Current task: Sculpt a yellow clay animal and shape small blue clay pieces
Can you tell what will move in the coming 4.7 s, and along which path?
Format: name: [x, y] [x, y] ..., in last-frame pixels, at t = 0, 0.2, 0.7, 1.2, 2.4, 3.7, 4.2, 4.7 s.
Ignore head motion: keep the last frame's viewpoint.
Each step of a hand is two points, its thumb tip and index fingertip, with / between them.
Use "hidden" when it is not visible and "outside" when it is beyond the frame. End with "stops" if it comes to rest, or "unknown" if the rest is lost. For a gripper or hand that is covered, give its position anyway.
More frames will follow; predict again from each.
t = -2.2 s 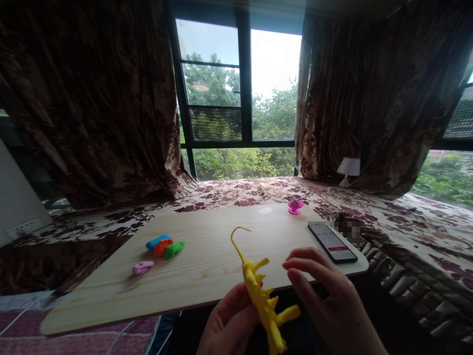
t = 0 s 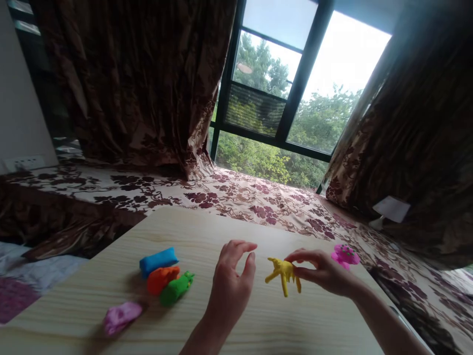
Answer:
yellow clay animal: [286, 270] [282, 272] [293, 278] [305, 280] [304, 280] [304, 280] [305, 266] [286, 268]
left hand: [252, 256]/[259, 248] [257, 259]/[266, 251] [278, 275]/[288, 262] [288, 286]/[300, 272] [288, 283]/[290, 281] [292, 282]/[298, 270] [284, 276]/[286, 278] [268, 276]/[273, 277]
right hand: [295, 269]/[286, 263] [289, 272]/[279, 267] [301, 276]/[288, 269] [306, 283]/[295, 278] [297, 284]/[293, 281] [300, 284]/[292, 285] [300, 271]/[299, 264] [282, 269]/[282, 266]

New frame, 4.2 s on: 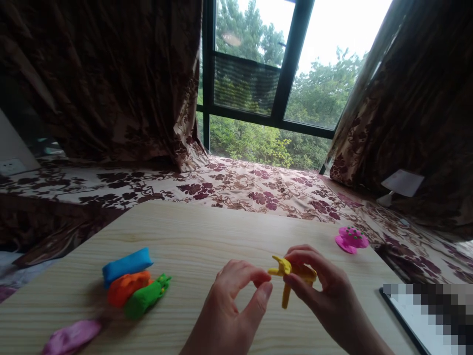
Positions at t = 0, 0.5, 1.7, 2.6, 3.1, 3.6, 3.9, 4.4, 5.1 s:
yellow clay animal: [296, 270] [277, 266] [281, 272] [282, 274] [280, 275] [283, 260] [275, 264] [279, 264] [273, 272]
left hand: [267, 284]/[270, 286] [250, 281]/[257, 281] [250, 284]/[258, 267] [243, 274]/[252, 275] [250, 279]/[256, 278] [253, 278]/[255, 268] [251, 277]/[256, 285] [257, 284]/[264, 285] [260, 287]/[267, 293]
right hand: [289, 276]/[288, 266] [271, 268]/[272, 264] [275, 273]/[268, 258] [290, 271]/[281, 268] [290, 272]/[280, 265] [291, 263]/[285, 254] [288, 268]/[283, 260] [289, 264]/[278, 257] [282, 273]/[271, 266]

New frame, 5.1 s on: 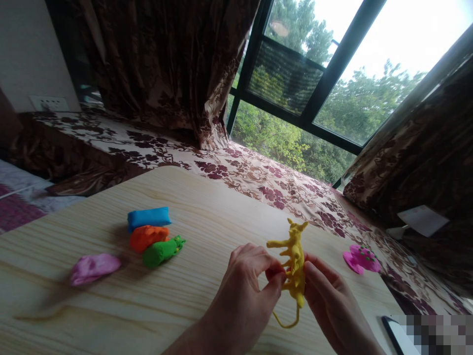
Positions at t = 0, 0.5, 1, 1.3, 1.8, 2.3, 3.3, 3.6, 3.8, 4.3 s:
yellow clay animal: [296, 262] [297, 254] [292, 258] [295, 254] [289, 259] [295, 258] [299, 261] [299, 261] [303, 264] [307, 253]
left hand: [281, 273]/[289, 280] [286, 271]/[288, 282] [284, 273]/[287, 281] [286, 272]/[279, 274] [280, 261]/[278, 260] [274, 260]/[277, 255] [290, 269]/[290, 276] [290, 264]/[291, 276] [290, 262]/[297, 268] [308, 254]/[306, 244]
right hand: [306, 266]/[293, 256] [307, 263]/[300, 252] [300, 267]/[296, 255] [302, 265]/[299, 253] [298, 267]/[293, 257] [304, 264]/[296, 251] [309, 260]/[298, 257] [309, 260]/[298, 255] [314, 258]/[296, 255] [334, 259]/[330, 254]

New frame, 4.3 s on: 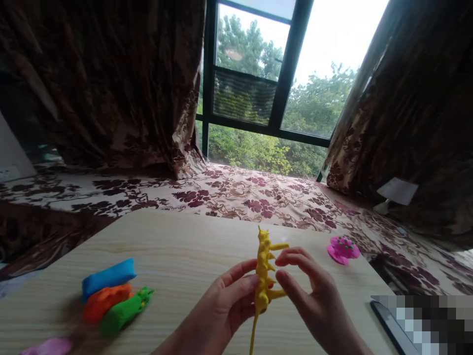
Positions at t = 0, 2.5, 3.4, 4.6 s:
yellow clay animal: [263, 272] [276, 301] [278, 302] [275, 295]
left hand: [259, 275]/[265, 262] [275, 292]/[281, 297] [280, 298]/[291, 294] [275, 291]/[284, 286]
right hand: [283, 272]/[281, 267] [294, 301]/[289, 306] [292, 298]/[286, 303] [298, 293]/[292, 287]

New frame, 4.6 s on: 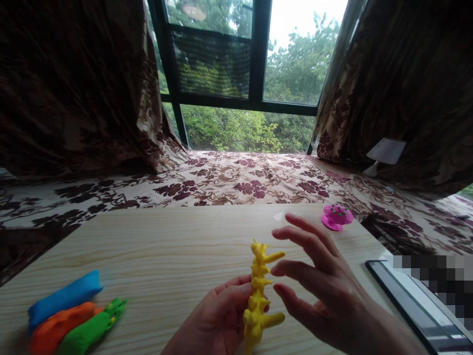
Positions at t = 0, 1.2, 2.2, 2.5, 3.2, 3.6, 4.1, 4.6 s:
yellow clay animal: [258, 289] [265, 293] [264, 311] [266, 317] [267, 313] [254, 286] [259, 293] [261, 297]
left hand: [258, 285]/[269, 275] [266, 292]/[275, 284] [266, 297]/[274, 315] [270, 304]/[279, 336] [271, 302]/[270, 330] [253, 285]/[268, 278] [260, 289]/[276, 285] [261, 293]/[276, 289]
right hand: [285, 282]/[276, 278] [275, 291]/[267, 297] [281, 305]/[270, 311] [280, 307]/[277, 321] [283, 305]/[279, 318] [289, 276]/[277, 279] [278, 284]/[270, 286] [278, 289]/[269, 292]

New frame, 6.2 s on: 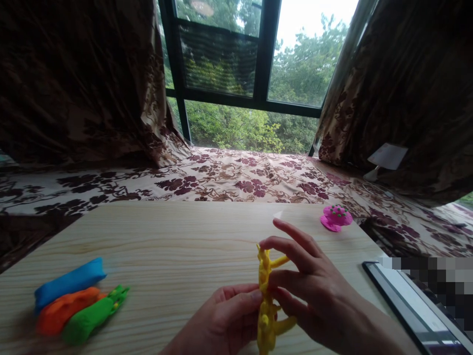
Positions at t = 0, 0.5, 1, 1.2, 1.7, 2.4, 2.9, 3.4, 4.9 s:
yellow clay animal: [265, 294] [259, 287] [260, 289] [263, 291] [262, 292] [261, 294] [259, 297] [259, 286] [248, 265]
left hand: [270, 290]/[286, 294] [255, 284]/[273, 284] [258, 285]/[276, 287] [264, 286]/[278, 291] [264, 287]/[277, 291] [261, 288]/[277, 295] [254, 288]/[275, 302] [260, 281]/[271, 279] [259, 271]/[263, 260]
right hand: [279, 288]/[274, 296] [284, 283]/[272, 283] [284, 277]/[274, 275] [284, 275]/[276, 278] [289, 271]/[274, 276] [289, 277]/[274, 278] [286, 287]/[274, 295] [290, 275]/[276, 266] [274, 279]/[268, 281]

